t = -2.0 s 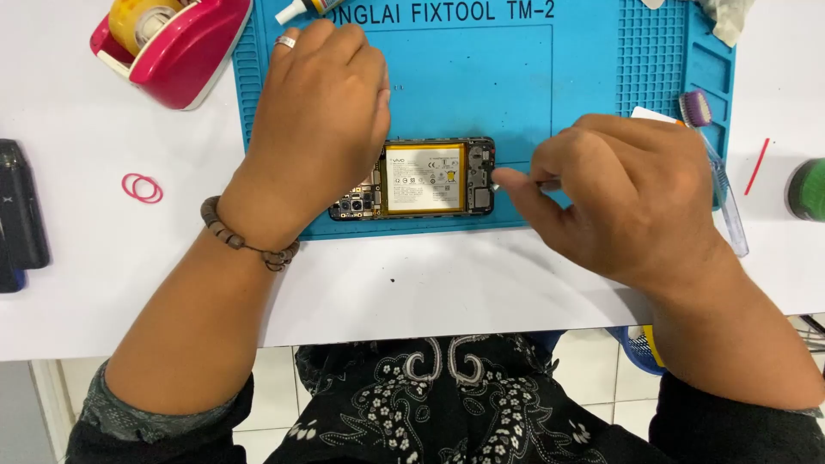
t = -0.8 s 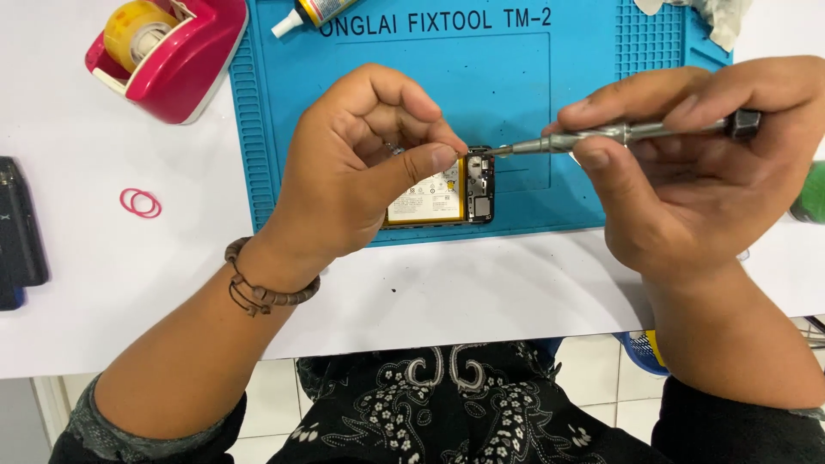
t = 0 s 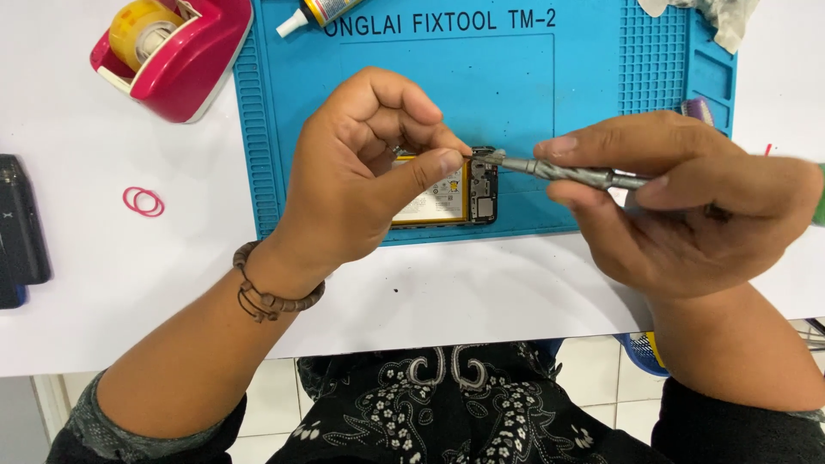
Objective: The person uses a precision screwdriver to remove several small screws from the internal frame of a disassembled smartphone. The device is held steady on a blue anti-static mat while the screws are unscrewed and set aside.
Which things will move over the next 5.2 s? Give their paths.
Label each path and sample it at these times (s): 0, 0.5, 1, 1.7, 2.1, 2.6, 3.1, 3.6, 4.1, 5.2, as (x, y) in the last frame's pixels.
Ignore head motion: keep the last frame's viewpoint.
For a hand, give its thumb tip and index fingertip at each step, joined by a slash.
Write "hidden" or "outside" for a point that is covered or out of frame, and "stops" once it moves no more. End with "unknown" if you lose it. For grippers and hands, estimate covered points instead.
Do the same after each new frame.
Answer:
silver precision screwdriver: (603, 178) (588, 132) (564, 137) (550, 149) (549, 140) (546, 143) (554, 139) (624, 141) (606, 146) (559, 153)
left hand: (457, 155)/(432, 122) (431, 130)/(433, 90) (402, 109)/(412, 94) (399, 89)/(395, 95) (389, 70)/(379, 107) (419, 116)/(414, 120) (453, 143)/(433, 96) (448, 148)/(427, 105) (480, 176)/(460, 75) (455, 233)/(469, 172)
right hand: (564, 181)/(657, 215) (557, 118)/(616, 110) (536, 128)/(560, 129) (515, 123)/(556, 135) (499, 128)/(559, 129) (526, 141)/(536, 124) (516, 137)/(546, 123) (593, 150)/(704, 134) (566, 156)/(667, 135) (534, 149)/(550, 136)

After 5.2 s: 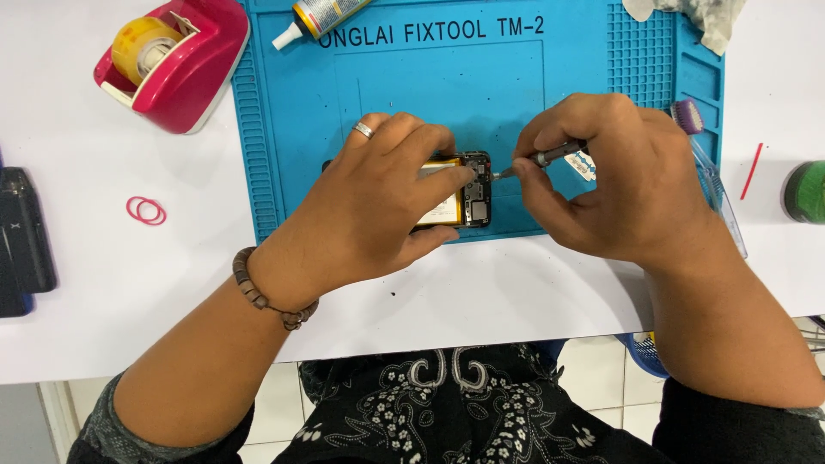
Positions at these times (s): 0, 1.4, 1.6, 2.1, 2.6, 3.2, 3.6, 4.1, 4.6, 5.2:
left hand: (451, 236)/(463, 176) (454, 211)/(476, 186) (459, 208)/(480, 180) (453, 214)/(486, 178) (455, 217)/(477, 187) (458, 212)/(478, 183) (456, 213)/(476, 186) (459, 212)/(480, 181) (459, 212)/(476, 183) (456, 196)/(479, 177)
right hand: (525, 152)/(539, 139) (519, 154)/(547, 131) (488, 172)/(545, 139) (495, 165)/(542, 132) (528, 156)/(527, 145) (505, 149)/(557, 128) (513, 148)/(557, 131) (508, 150)/(558, 140) (515, 151)/(560, 133) (497, 157)/(556, 151)

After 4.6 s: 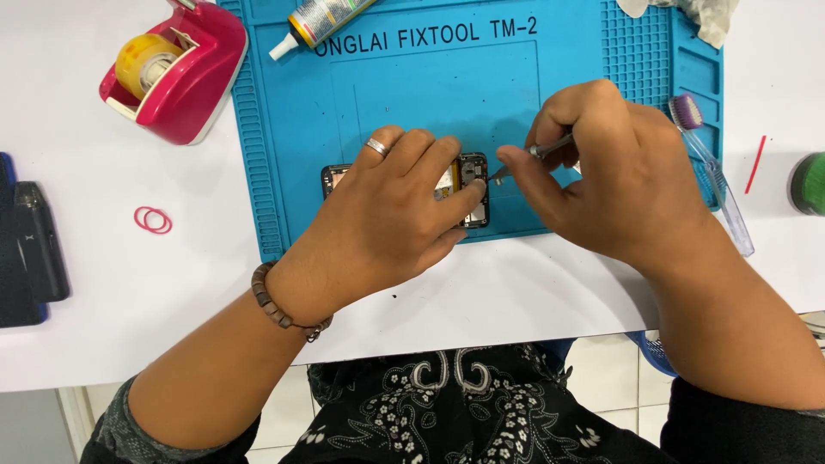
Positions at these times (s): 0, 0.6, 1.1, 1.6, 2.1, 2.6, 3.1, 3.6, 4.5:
silver precision screwdriver: (544, 150) (531, 159) (532, 154) (533, 160) (533, 157) (533, 160) (530, 161) (529, 162) (594, 114)
left hand: (456, 213)/(472, 184) (452, 197)/(474, 178) (460, 194)/(475, 173) (467, 200)/(479, 177) (467, 199)/(479, 179) (466, 201)/(479, 179) (466, 202)/(480, 180) (461, 202)/(479, 177) (383, 103)/(378, 114)
right hand: (510, 151)/(554, 132) (492, 158)/(550, 150) (499, 162)/(553, 147) (504, 166)/(551, 155) (506, 166)/(548, 148) (504, 170)/(549, 152) (505, 170)/(545, 151) (500, 171)/(545, 158) (566, 90)/(626, 87)

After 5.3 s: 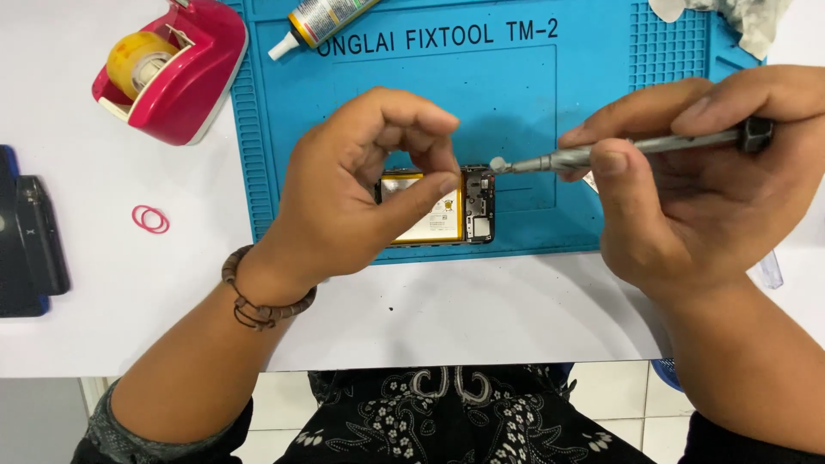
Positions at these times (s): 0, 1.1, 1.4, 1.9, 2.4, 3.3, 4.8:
silver precision screwdriver: (624, 150) (612, 159) (600, 164) (599, 162) (560, 176) (544, 187) (554, 168)
left hand: (455, 176)/(450, 126) (450, 182)/(437, 138) (445, 174)/(432, 141) (467, 196)/(453, 137) (456, 246)/(452, 184) (460, 235)/(464, 194) (462, 210)/(456, 201)
right hand: (613, 134)/(699, 121) (600, 150)/(687, 139) (569, 167)/(663, 160) (571, 158)/(662, 147) (528, 162)/(572, 163) (483, 196)/(547, 165) (527, 163)/(543, 162)

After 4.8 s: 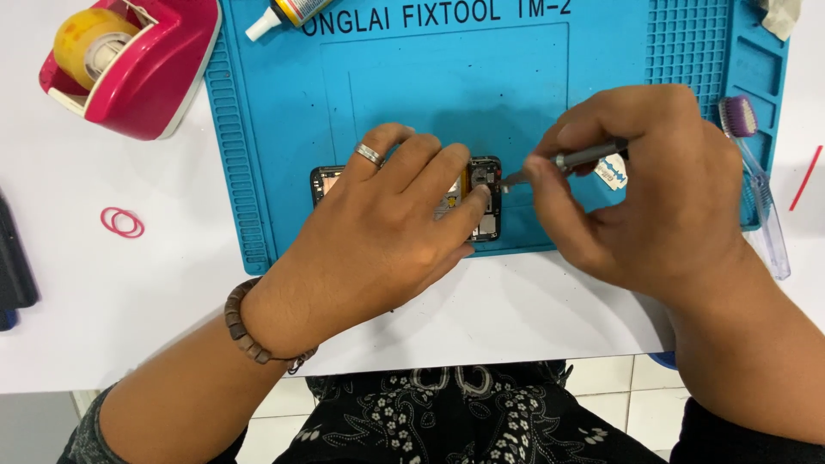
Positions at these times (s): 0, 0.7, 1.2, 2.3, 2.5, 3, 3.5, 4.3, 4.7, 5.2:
silver precision screwdriver: (570, 159) (574, 151) (572, 158) (569, 166) (571, 166) (567, 170) (568, 169) (572, 168) (571, 170) (563, 182)
left hand: (469, 205)/(464, 196) (467, 206)/(473, 189) (463, 193)/(469, 192) (465, 196)/(470, 192) (464, 193)/(466, 194) (462, 196)/(471, 190) (463, 194)/(469, 193) (464, 187)/(471, 189) (460, 183)/(473, 189) (455, 183)/(461, 198)
right hand: (540, 153)/(558, 153) (516, 157)/(581, 132) (537, 163)/(576, 137) (543, 160)/(586, 153) (514, 150)/(562, 171) (532, 165)/(576, 164) (524, 150)/(562, 170) (527, 147)/(564, 171) (530, 151)/(562, 172) (533, 171)/(570, 175)

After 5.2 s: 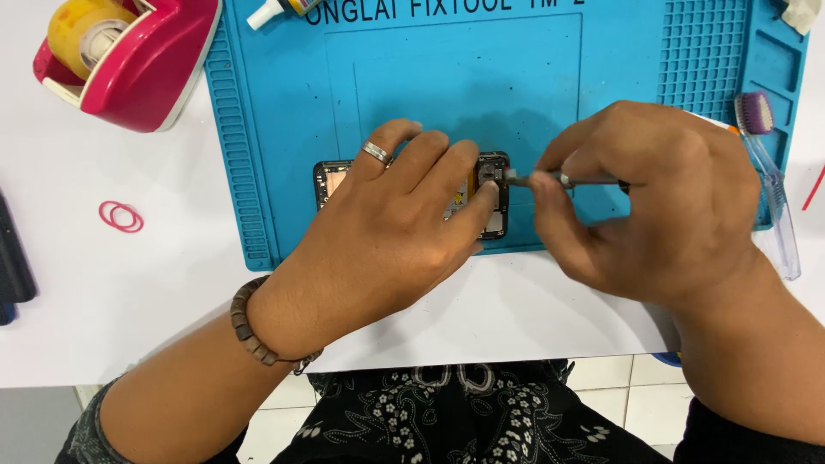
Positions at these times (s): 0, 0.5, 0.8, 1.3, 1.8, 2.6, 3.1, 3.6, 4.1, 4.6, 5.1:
left hand: (461, 179)/(468, 194) (462, 182)/(476, 187) (461, 184)/(476, 188) (460, 186)/(475, 188) (460, 183)/(474, 188) (469, 197)/(485, 184) (478, 208)/(479, 189) (473, 195)/(480, 188) (480, 218)/(483, 187) (474, 207)/(481, 189) (478, 221)/(482, 185)
right hand: (541, 168)/(580, 172) (520, 159)/(575, 167) (541, 175)/(584, 150) (523, 166)/(572, 168) (516, 182)/(587, 153) (505, 195)/(569, 145) (542, 169)/(565, 164) (510, 181)/(575, 152) (547, 164)/(570, 147) (518, 168)/(575, 153) (514, 180)/(590, 155)

